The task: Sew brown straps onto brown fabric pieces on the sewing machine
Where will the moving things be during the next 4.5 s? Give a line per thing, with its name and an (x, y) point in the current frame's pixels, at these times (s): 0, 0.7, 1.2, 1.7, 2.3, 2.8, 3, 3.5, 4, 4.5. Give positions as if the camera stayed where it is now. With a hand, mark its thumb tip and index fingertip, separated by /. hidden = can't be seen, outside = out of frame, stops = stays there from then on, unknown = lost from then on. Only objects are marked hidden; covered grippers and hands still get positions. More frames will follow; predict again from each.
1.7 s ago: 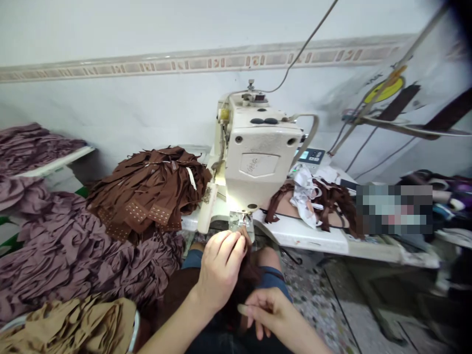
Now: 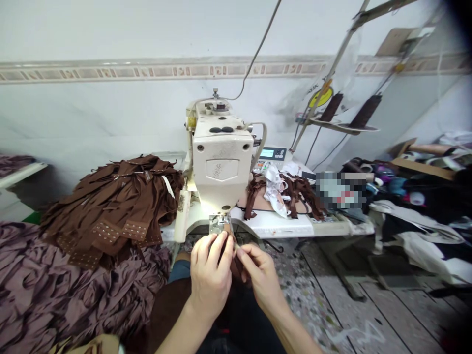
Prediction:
brown fabric piece with strap: (236, 273) (238, 269) (224, 264) (220, 267) (226, 280) (231, 277) (231, 274) (229, 277) (229, 272) (238, 301)
left hand: (223, 254)/(234, 236) (223, 249)/(231, 233) (209, 250)/(208, 236) (219, 250)/(215, 265) (224, 255)/(229, 255) (226, 260)/(236, 240) (226, 254)/(230, 235) (226, 253)/(229, 232) (191, 274)/(190, 280) (194, 282)/(192, 286)
right hand: (236, 249)/(236, 262) (235, 240)/(236, 254) (243, 246)/(244, 257) (227, 253)/(235, 244) (228, 225)/(232, 230) (229, 217)/(228, 218) (227, 214)/(224, 213) (227, 209)/(227, 210) (253, 256)/(260, 262) unknown

